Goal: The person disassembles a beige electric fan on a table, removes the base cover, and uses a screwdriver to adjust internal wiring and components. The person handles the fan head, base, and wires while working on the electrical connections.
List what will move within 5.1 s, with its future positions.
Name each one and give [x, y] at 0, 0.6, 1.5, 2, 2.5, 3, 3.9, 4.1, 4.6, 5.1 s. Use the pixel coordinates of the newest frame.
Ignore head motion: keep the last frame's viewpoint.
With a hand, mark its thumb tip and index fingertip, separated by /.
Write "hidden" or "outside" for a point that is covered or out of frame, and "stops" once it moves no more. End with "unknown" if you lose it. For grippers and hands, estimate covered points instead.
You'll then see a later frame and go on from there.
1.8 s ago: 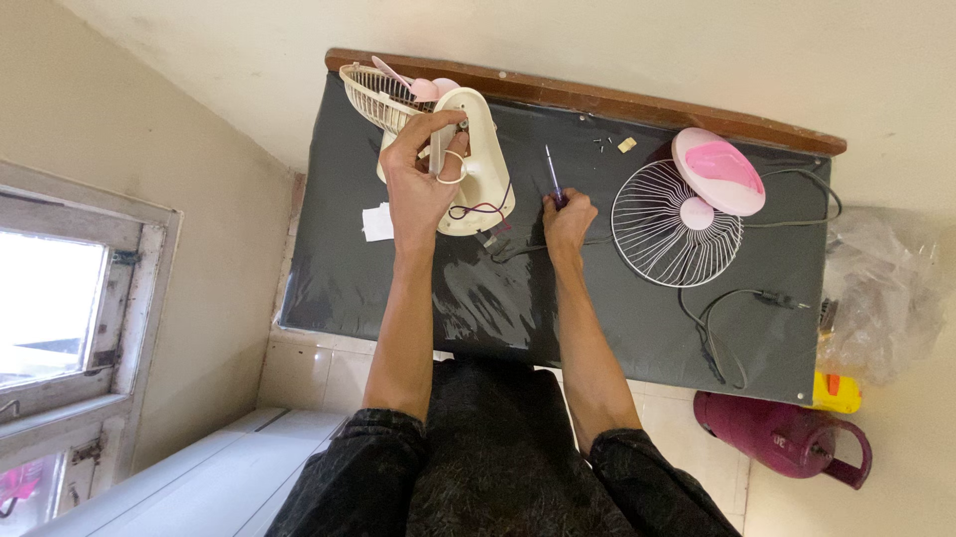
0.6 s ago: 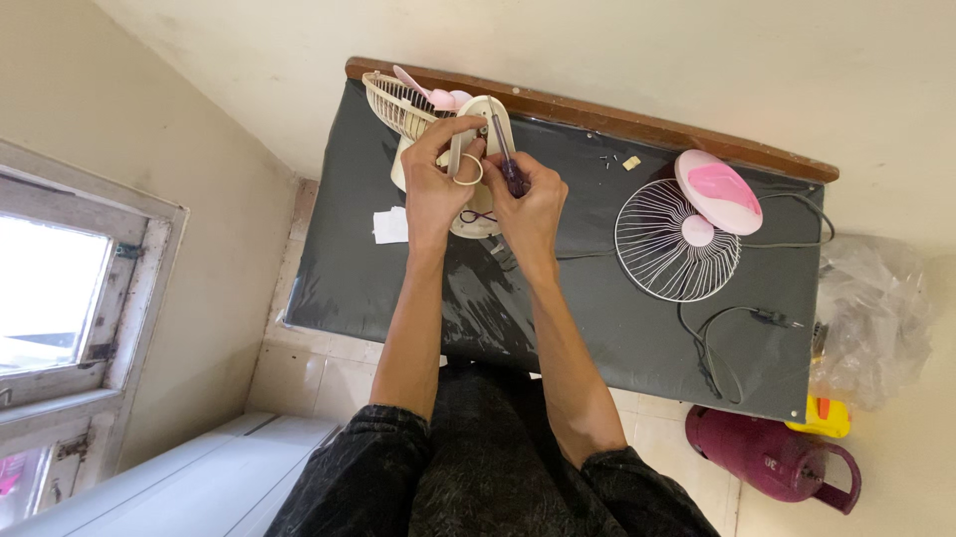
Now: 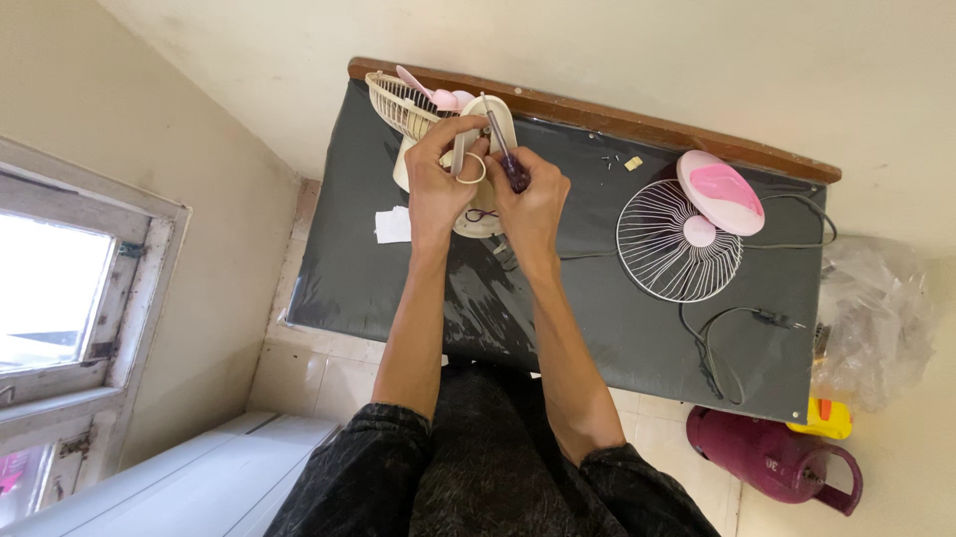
purple-handled screwdriver: [505, 151] [503, 151] [504, 147] [519, 147] [526, 186] stops
left hand: [482, 143]/[481, 120] [480, 143]/[479, 119] [466, 166]/[481, 114] [467, 167]/[482, 116] [471, 164]/[481, 113] [473, 163]/[481, 115] [470, 165]/[481, 113] [470, 164]/[483, 115] [471, 166]/[483, 117] [479, 161]/[483, 115]
right hand: [489, 159]/[497, 159] [489, 154]/[497, 151] [486, 155]/[494, 150] [504, 164]/[512, 151] [531, 196]/[537, 184] [528, 195]/[530, 183] [528, 197]/[530, 186] [528, 195]/[529, 187] [531, 184]/[530, 181] [525, 167]/[535, 175]

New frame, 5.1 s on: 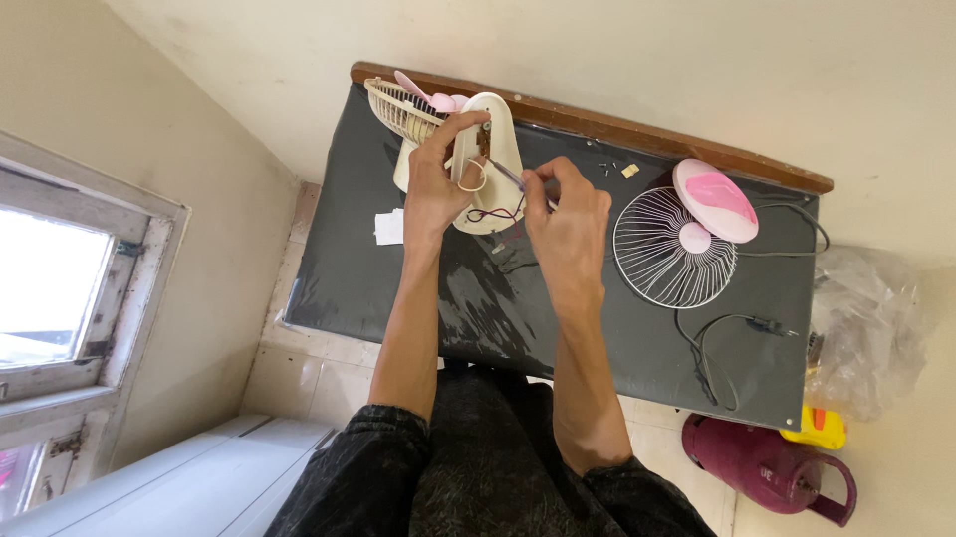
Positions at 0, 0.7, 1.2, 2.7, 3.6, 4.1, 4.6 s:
right hand: [526, 167]/[535, 175] [524, 178]/[534, 177] [519, 193]/[532, 179] [522, 175]/[530, 177] [525, 173]/[533, 179] [523, 177]/[532, 183] [515, 188]/[528, 181]

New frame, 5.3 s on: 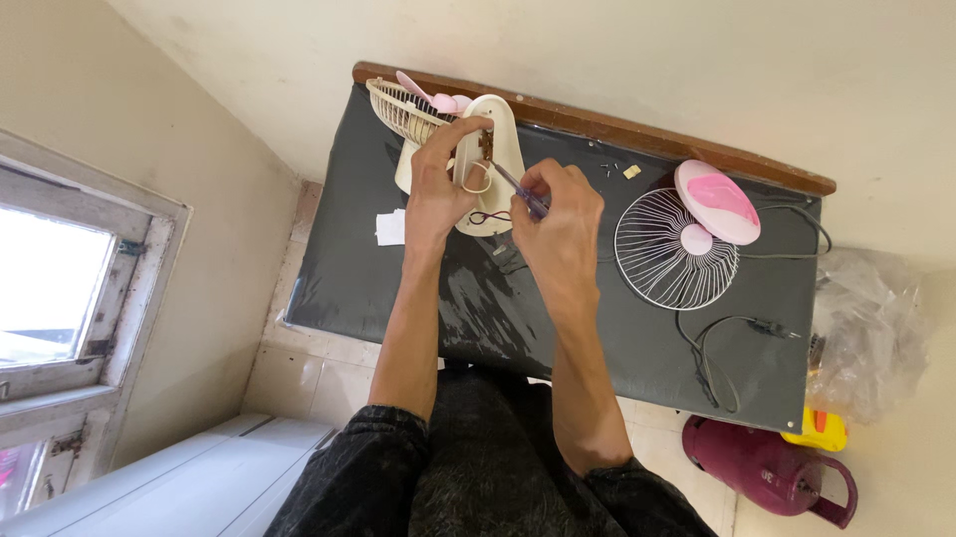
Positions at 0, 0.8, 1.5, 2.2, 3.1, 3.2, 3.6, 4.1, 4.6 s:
right hand: [514, 194]/[527, 182] [513, 195]/[526, 182] [515, 200]/[523, 182] [530, 178]/[534, 182] [510, 195]/[535, 190] [514, 198]/[533, 188] [519, 182]/[531, 203] [515, 190]/[527, 189] [514, 187]/[535, 187]

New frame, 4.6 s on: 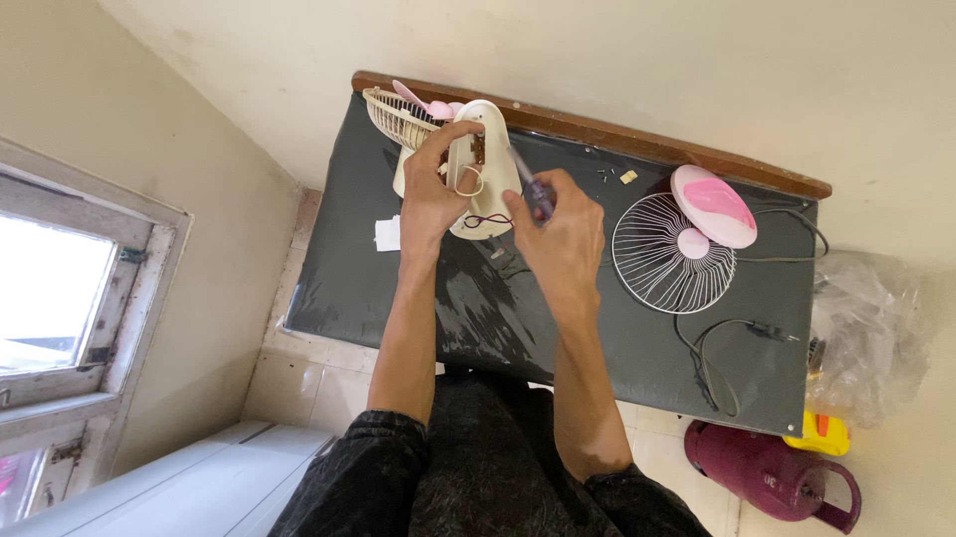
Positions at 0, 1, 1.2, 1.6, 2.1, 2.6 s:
purple-handled screwdriver: [527, 178] [525, 181] [531, 171] [516, 156] [501, 156] [488, 149]
left hand: [473, 169]/[479, 124] [491, 180]/[466, 109] [506, 194]/[477, 115] [488, 185]/[486, 124] [476, 183]/[477, 114] [478, 187]/[473, 109]
right hand: [513, 190]/[534, 190] [503, 218]/[521, 205] [515, 193]/[522, 185] [497, 173]/[497, 157] [477, 169]/[493, 133] [475, 165]/[484, 149]

